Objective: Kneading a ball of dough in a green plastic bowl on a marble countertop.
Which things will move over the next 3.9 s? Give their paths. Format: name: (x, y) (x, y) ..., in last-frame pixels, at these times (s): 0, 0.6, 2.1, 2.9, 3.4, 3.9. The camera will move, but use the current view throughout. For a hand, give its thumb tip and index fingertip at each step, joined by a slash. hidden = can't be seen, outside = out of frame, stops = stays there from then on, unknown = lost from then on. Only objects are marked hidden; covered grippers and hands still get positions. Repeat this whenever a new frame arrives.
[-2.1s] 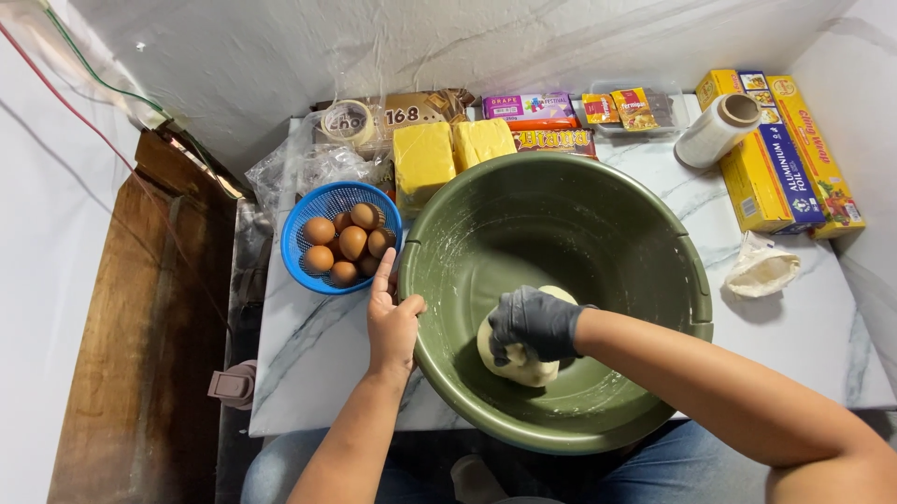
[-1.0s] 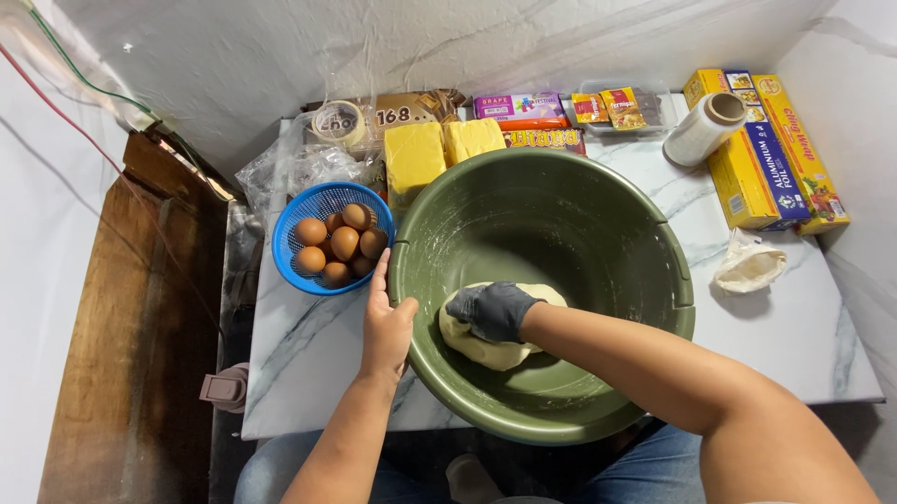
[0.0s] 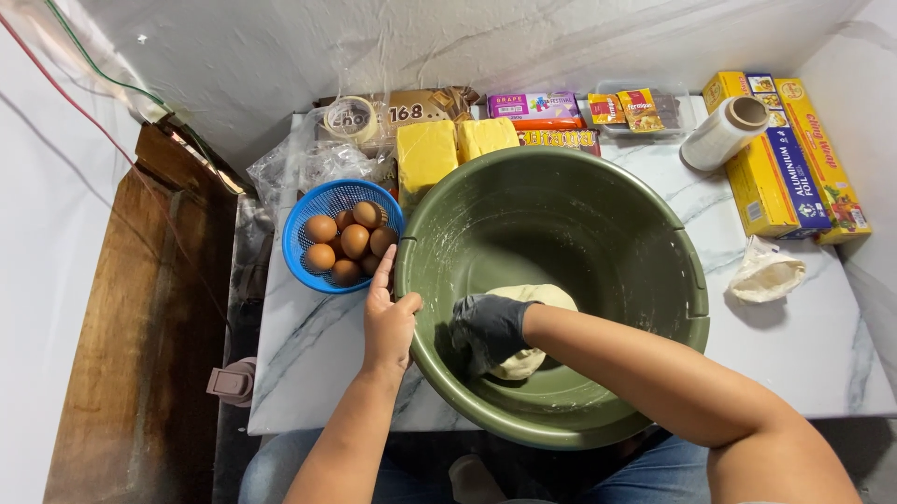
ball of pale dough: (523, 328) (553, 339) (526, 311) (502, 356) (490, 356) (480, 340)
left hand: (421, 308)/(394, 246) (423, 318)/(395, 250) (420, 320)/(389, 250) (417, 320)/(389, 258) stops
right hand: (456, 354)/(453, 331) (570, 342)/(526, 312) (516, 258)/(521, 248) (513, 356)/(466, 296) (510, 373)/(457, 305) (472, 312)/(451, 292)

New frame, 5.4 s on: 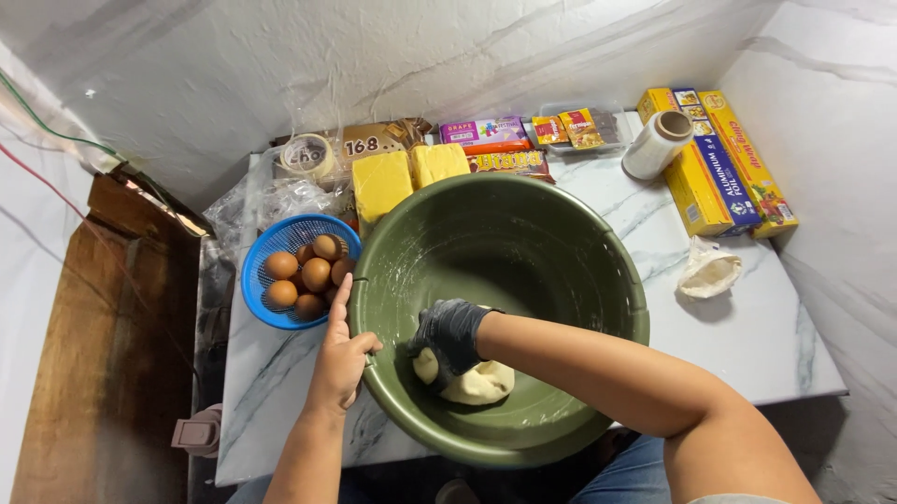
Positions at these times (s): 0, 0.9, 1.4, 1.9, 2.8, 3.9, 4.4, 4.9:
ball of pale dough: (468, 367) (468, 369) (518, 363) (474, 363) (467, 354) (481, 377) (460, 334) (463, 351)
left hand: (379, 345)/(350, 273) (367, 316)/(351, 265) (369, 319)/(347, 266) (375, 324)/(355, 264) stops
right hand: (425, 382)/(419, 361) (460, 357)/(421, 352) (564, 370)/(547, 364) (462, 327)/(453, 323) (422, 348)/(418, 321) (465, 357)/(461, 349) (446, 300)/(440, 280) (424, 309)/(418, 290)

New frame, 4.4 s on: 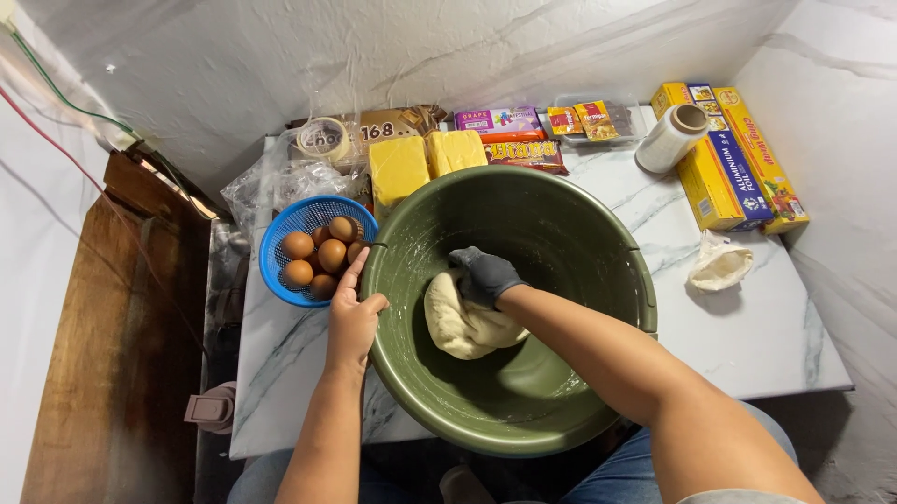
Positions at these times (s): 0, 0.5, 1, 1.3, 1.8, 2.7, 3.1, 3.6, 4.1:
ball of pale dough: (469, 318) (475, 331) (494, 325) (541, 315) (508, 331) (482, 310) (488, 301) (520, 278) (535, 324)
right hand: (457, 283)/(452, 264) (438, 289)/(432, 271) (451, 294)/(447, 301) (559, 323)/(558, 309) (521, 342)/(520, 333) (438, 287)/(434, 258) (436, 322)/(428, 297) (480, 247)/(492, 233) (591, 324)/(575, 316)

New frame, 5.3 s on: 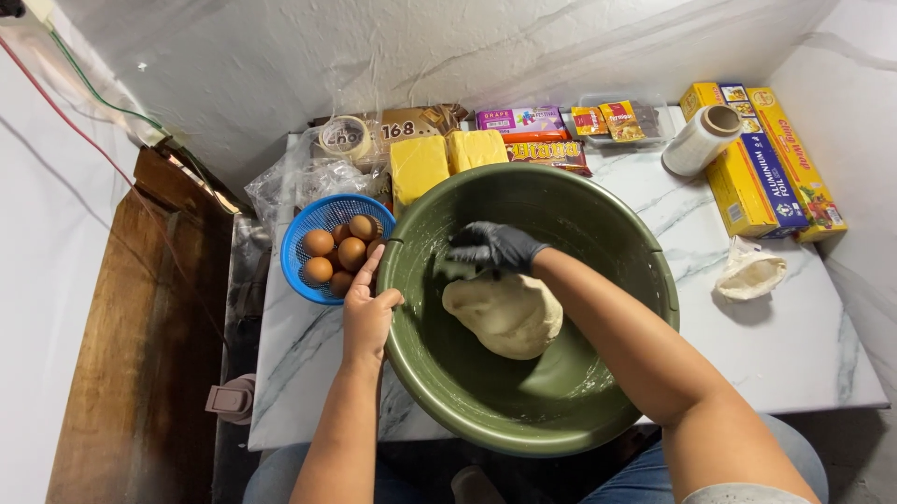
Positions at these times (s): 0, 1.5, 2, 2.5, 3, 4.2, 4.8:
ball of pale dough: (505, 314) (539, 332) (500, 306) (513, 302) (522, 307) stops
left hand: (404, 304)/(385, 245) (406, 305)/(388, 247) (403, 303)/(382, 243) (403, 301)/(382, 241) (404, 276)/(378, 238) (509, 334)/(492, 331) (514, 338)/(511, 335)
right hand: (453, 259)/(456, 246) (553, 339)/(502, 296) (463, 284)/(465, 269) (473, 294)/(450, 248) (500, 158)/(458, 162) (413, 251)/(419, 200) (416, 278)/(421, 225)

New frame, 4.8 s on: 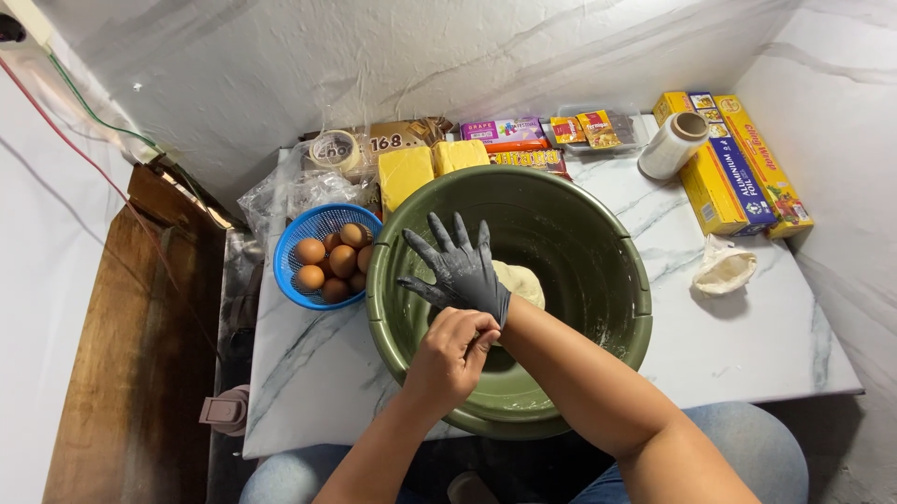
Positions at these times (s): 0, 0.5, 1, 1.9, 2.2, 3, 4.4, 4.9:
ball of pale dough: (507, 300) (487, 309) (495, 314) (539, 326) (517, 328) (490, 303) (525, 348) (491, 327)
left hand: (496, 329)/(494, 328) (411, 294)/(394, 266) (381, 302)/(387, 269) (384, 302)/(385, 273) (386, 303)/(387, 273) (386, 306)/(383, 281) stops
right hand: (404, 281)/(408, 230) (475, 341)/(437, 279) (464, 334)/(448, 305) (542, 329)/(537, 323) (503, 328)/(488, 316) (452, 281)/(450, 243) (541, 356)/(502, 332) (467, 329)/(466, 303)

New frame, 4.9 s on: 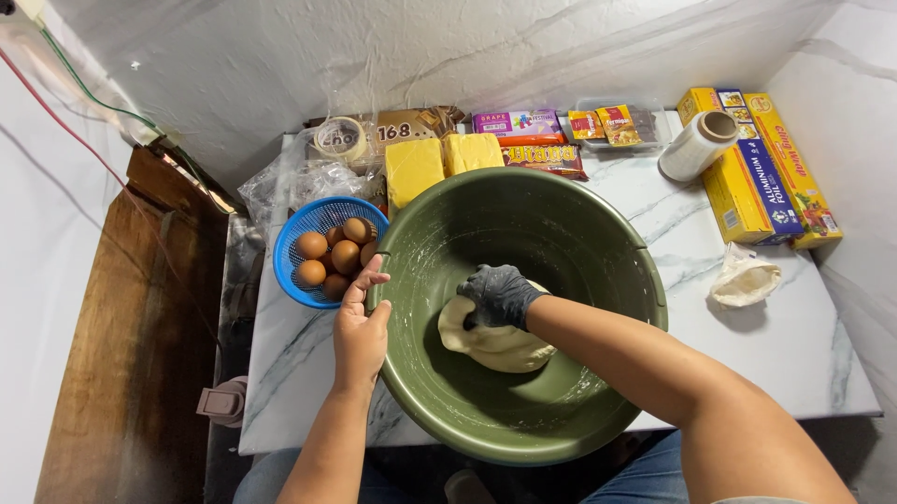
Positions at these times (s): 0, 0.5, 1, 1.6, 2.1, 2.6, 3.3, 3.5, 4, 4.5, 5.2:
ball of pale dough: (498, 333) (507, 309) (473, 287) (478, 333) (466, 331) (484, 359) (525, 297) (511, 291) (497, 321) (506, 292) (499, 311)
right hand: (472, 330)/(472, 303) (478, 280)/(478, 261) (481, 298)/(467, 264) (496, 349)/(450, 273) (462, 349)/(439, 302) (491, 381)/(456, 352) (500, 303)/(501, 276) (485, 316)/(481, 293) (449, 311)/(453, 300) (464, 275)/(471, 224) (497, 341)/(462, 272)

